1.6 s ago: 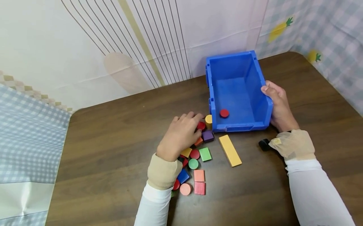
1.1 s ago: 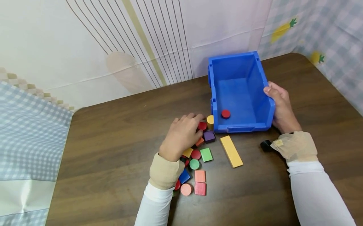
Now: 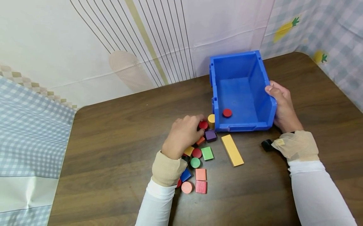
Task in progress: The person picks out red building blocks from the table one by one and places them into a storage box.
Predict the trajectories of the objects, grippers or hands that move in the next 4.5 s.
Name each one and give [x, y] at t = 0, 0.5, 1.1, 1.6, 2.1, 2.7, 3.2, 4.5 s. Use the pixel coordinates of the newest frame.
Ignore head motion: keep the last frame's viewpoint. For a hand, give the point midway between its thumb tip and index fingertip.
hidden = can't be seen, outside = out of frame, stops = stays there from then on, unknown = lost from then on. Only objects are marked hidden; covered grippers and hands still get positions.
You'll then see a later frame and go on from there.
red cylinder block: [204, 126] [203, 125] [202, 125] [201, 124] [201, 123] [200, 122] [200, 120] [201, 118]
left hand: [206, 126] [204, 126] [202, 126] [201, 125] [200, 125] [200, 123] [200, 121] [202, 119]

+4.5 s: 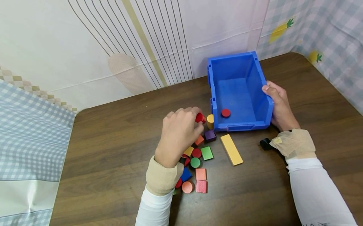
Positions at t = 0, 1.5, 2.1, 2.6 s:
red cylinder block: [200, 118] [204, 113] [207, 113] hidden
left hand: [200, 119] [205, 113] [208, 112] unknown

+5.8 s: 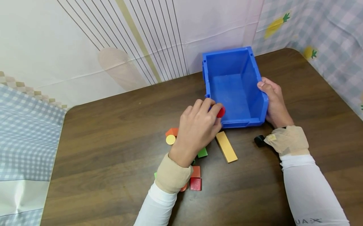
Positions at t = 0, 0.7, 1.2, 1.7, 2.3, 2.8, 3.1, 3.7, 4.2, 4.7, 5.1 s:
left hand: [220, 112] [220, 110] [221, 113] [222, 113] [226, 113] [229, 117] [229, 117] [229, 118] [231, 122] stops

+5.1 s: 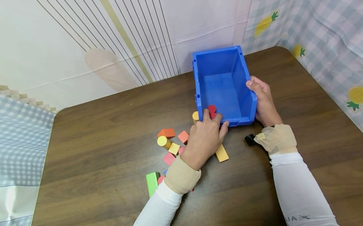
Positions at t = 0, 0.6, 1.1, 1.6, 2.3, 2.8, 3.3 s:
left hand: [224, 123] [224, 119] [224, 120] [223, 126] [213, 122] [199, 122] unknown

